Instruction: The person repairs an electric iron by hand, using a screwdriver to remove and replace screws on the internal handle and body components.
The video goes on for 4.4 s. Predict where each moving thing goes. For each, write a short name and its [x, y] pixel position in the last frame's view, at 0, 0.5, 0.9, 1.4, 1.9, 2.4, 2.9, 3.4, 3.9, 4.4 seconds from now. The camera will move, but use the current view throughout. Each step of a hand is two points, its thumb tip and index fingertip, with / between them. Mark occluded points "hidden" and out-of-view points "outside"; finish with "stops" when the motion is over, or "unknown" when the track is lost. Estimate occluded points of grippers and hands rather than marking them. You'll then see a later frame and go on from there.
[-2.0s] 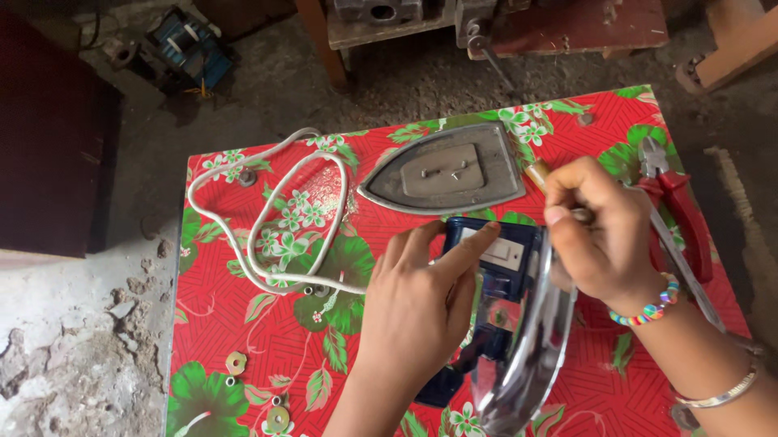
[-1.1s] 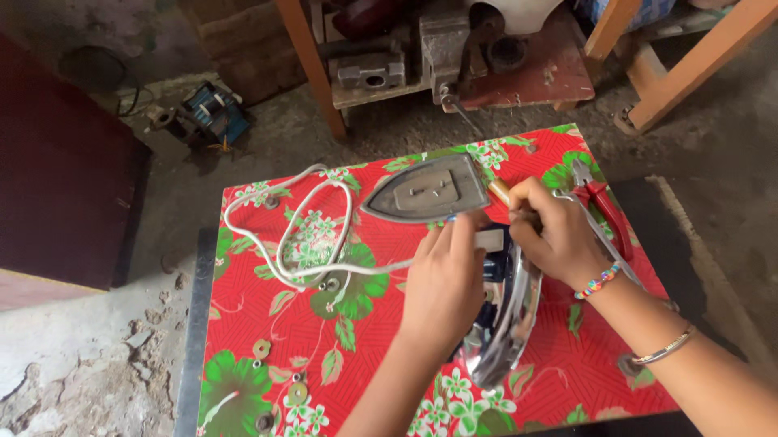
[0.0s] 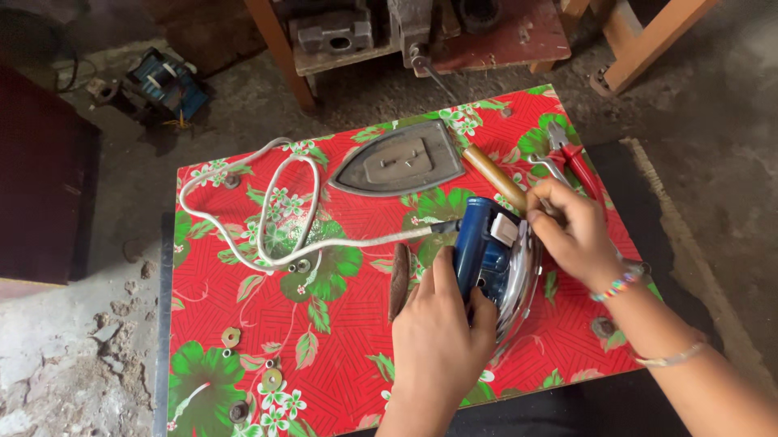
blue and chrome electric iron body: [498, 269] [501, 268] [496, 259] [488, 251] [485, 246] [483, 246] [468, 266] [464, 280] stops
translucent yellow tester screwdriver: [550, 211] [575, 242] [584, 242] [571, 245] [571, 241] [576, 235] [529, 215] [509, 228] stops
white rectangular switch plate: [504, 229] [511, 233] [518, 233] [516, 225] [514, 220] [517, 221] [474, 210] [452, 223] stops
left hand: [477, 293]/[442, 250] [481, 298]/[443, 252] [494, 301]/[455, 248] [492, 297]/[452, 241] [488, 294]/[450, 241] [491, 298]/[449, 240] [443, 277]/[417, 224] [427, 299]/[403, 247] [424, 289]/[407, 249] [422, 286]/[404, 247]
right hand: [532, 214]/[534, 213] [558, 253]/[558, 233] [527, 245]/[530, 215] [518, 239]/[526, 210] [517, 234]/[519, 206] [520, 236]/[526, 210] [481, 226]/[480, 200] [456, 240]/[456, 212] [459, 242]/[460, 211] [453, 241]/[454, 211]

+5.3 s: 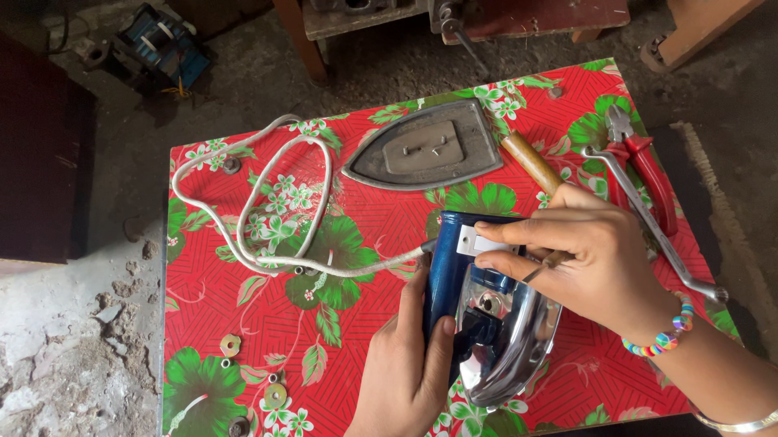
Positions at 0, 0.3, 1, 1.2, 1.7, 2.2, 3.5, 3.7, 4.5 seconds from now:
blue and chrome electric iron body: [496, 308] [495, 308] [494, 309] [490, 309] [467, 298] [456, 294] [499, 317] [499, 314] [498, 297]
translucent yellow tester screwdriver: [551, 260] [550, 260] [536, 251] [525, 238] [490, 210] [475, 214] hidden hidden hidden
white rectangular switch plate: [481, 243] [481, 244] [477, 236] [471, 230] [446, 216] [447, 220] [489, 256] [488, 252] [480, 242]
left hand: [447, 319]/[422, 263] [446, 319]/[421, 262] [442, 314]/[420, 262] [436, 305]/[419, 259] [417, 260]/[431, 257] [419, 216]/[428, 242] [456, 261]/[446, 267] [459, 255]/[448, 266] [448, 247]/[440, 250]
right hand: [486, 266]/[489, 231] [487, 268]/[488, 231] [479, 261]/[479, 224] [475, 253]/[472, 220] [453, 237]/[451, 207] [438, 236]/[439, 212] [616, 316]/[611, 280] [617, 321]/[603, 289] [644, 303]/[634, 281]

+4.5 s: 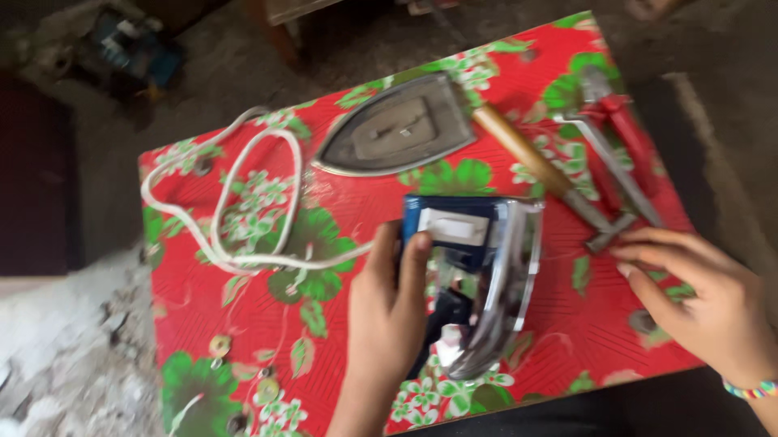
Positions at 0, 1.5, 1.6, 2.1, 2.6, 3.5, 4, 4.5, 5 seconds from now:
blue and chrome electric iron body: [474, 282] [469, 301] [466, 301] [466, 298] [464, 297] [464, 304] [471, 298] [468, 296] [477, 290]
small metal screw: hidden [563, 215] [503, 230] [426, 229] [423, 228] [421, 229] [431, 221] [428, 224] [439, 224]
left hand: [419, 235]/[415, 237] [413, 242]/[415, 253] [414, 242]/[416, 253] [419, 237]/[418, 239] [420, 235]/[417, 243] [422, 234]/[413, 240] [421, 241]/[413, 241] [420, 244]/[407, 228] [432, 242]/[416, 238]
right hand: [631, 273]/[620, 251] [578, 219]/[566, 198] [530, 236]/[515, 215] [447, 235]/[433, 220] [442, 236]/[431, 219] [434, 233]/[435, 225] [438, 225]/[453, 202] [406, 192]/[384, 190] [414, 243]/[395, 252]

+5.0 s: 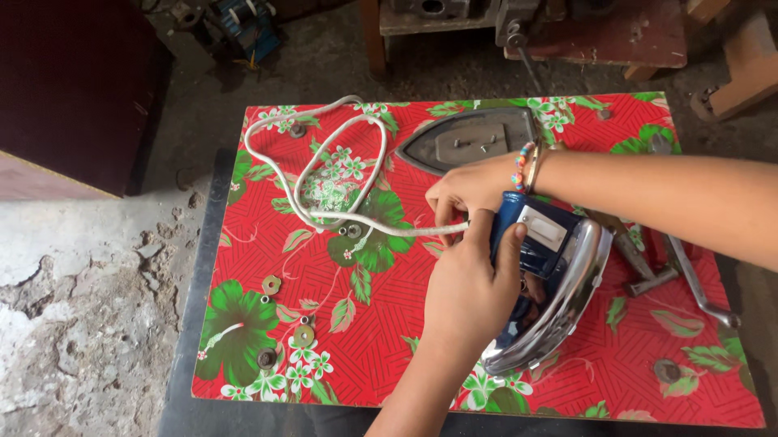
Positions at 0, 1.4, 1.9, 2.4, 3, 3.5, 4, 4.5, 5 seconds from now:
blue and chrome electric iron body: [547, 279] [533, 284] [504, 243] [508, 267] [547, 277] [567, 281] [567, 277] [564, 274] [574, 268]
translucent yellow tester screwdriver: hidden hidden [541, 305] [619, 249] [773, 133] [762, 161] [723, 194] [712, 209] [714, 200]
white rectangular switch plate: [542, 227] [522, 216] [484, 164] [500, 195] [542, 206] [564, 210] [566, 208] [563, 207] [573, 207]
small metal screw: [525, 215] [497, 209] [452, 156] [473, 187] [517, 196] [540, 198] [540, 197] [538, 197] [552, 198]
left hand: [518, 227]/[496, 225] [490, 218]/[488, 213] [444, 165]/[450, 191] [464, 198]/[469, 212] [509, 205]/[502, 218] [532, 208]/[508, 212] [535, 208]/[509, 215] [533, 205]/[513, 211] [546, 208]/[521, 217]
right hand: [473, 239]/[452, 243] [575, 176]/[546, 181] [556, 264]/[549, 256] [624, 273]/[606, 243] [727, 182]/[737, 135] [683, 176]/[710, 143] [657, 207]/[674, 177] [663, 227]/[660, 203] [686, 212]/[656, 198]

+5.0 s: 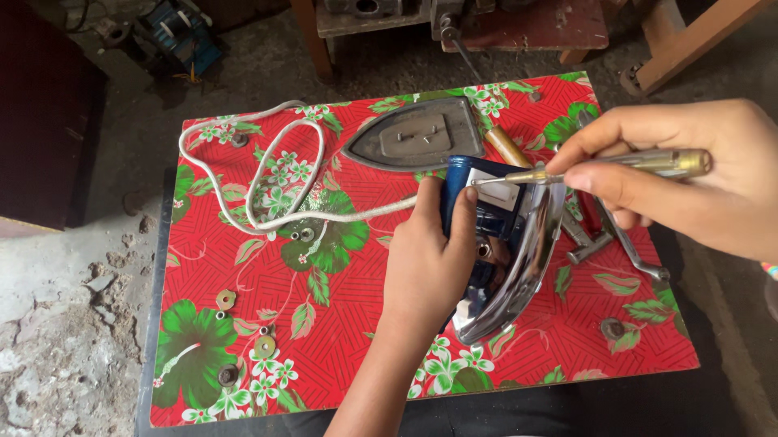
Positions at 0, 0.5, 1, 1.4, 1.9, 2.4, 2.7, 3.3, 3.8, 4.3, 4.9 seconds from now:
translucent yellow tester screwdriver: [608, 168] [587, 178] [535, 183] [593, 185] [573, 190] [551, 194] [541, 184] [541, 185] [582, 180] [540, 181] [512, 164]
small metal screw: [474, 182] [473, 180] [479, 181] [483, 178] [483, 179] [486, 180] [483, 176] [486, 177] [490, 178] [488, 177] hidden
left hand: [468, 192]/[451, 203] [469, 189]/[451, 199] [477, 187]/[455, 196] [478, 187]/[455, 196] [480, 190]/[455, 198] [485, 189]/[460, 201] [482, 185]/[460, 201] [484, 186]/[462, 202] [485, 187]/[461, 201] [485, 191]/[461, 201] [489, 194]/[463, 203]
right hand: [586, 181]/[562, 171] [582, 195]/[555, 179] [582, 192]/[551, 178] [597, 194]/[574, 167] [597, 199]/[566, 172] [572, 212]/[558, 184] [574, 209]/[558, 179] [568, 206]/[559, 177] [588, 186]/[560, 166] [505, 192]/[508, 170] [506, 180]/[509, 164]

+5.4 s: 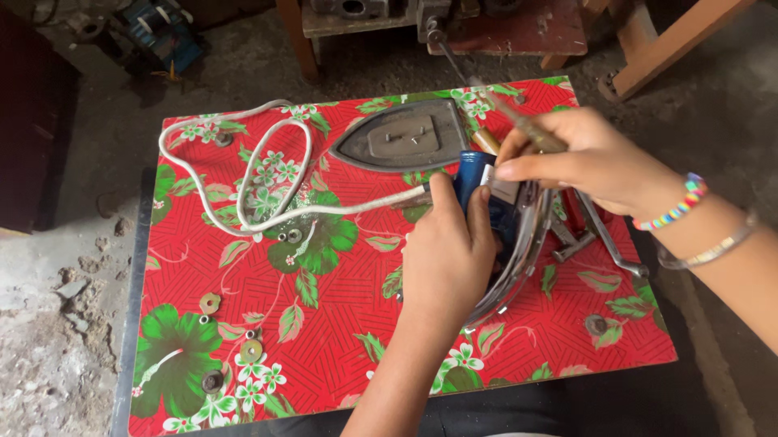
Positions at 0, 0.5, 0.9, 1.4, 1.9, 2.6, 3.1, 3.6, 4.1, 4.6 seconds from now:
translucent yellow tester screwdriver: [523, 124] [584, 181] [570, 188] [541, 186] [560, 187] [553, 178] [575, 190] [567, 193] [563, 200] [554, 191]
small metal screw: hidden [482, 173] [483, 175] [483, 173] [487, 174] [490, 173] [498, 175] [496, 176] [501, 174] [503, 178]
left hand: [484, 188]/[453, 195] [479, 187]/[455, 198] [479, 187]/[455, 199] [480, 188]/[454, 195] [483, 187]/[455, 194] [486, 187]/[457, 188] [493, 187]/[463, 191] [493, 191]/[465, 189] [497, 188]/[467, 193] [499, 190]/[471, 197]
right hand: [508, 171]/[504, 169] [584, 192]/[563, 161] [568, 196]/[548, 176] [563, 194]/[559, 185] [566, 200]/[556, 180] [566, 190]/[555, 190] [574, 204]/[559, 178] [566, 211]/[557, 181] [566, 208]/[556, 202] [576, 212]/[578, 193]

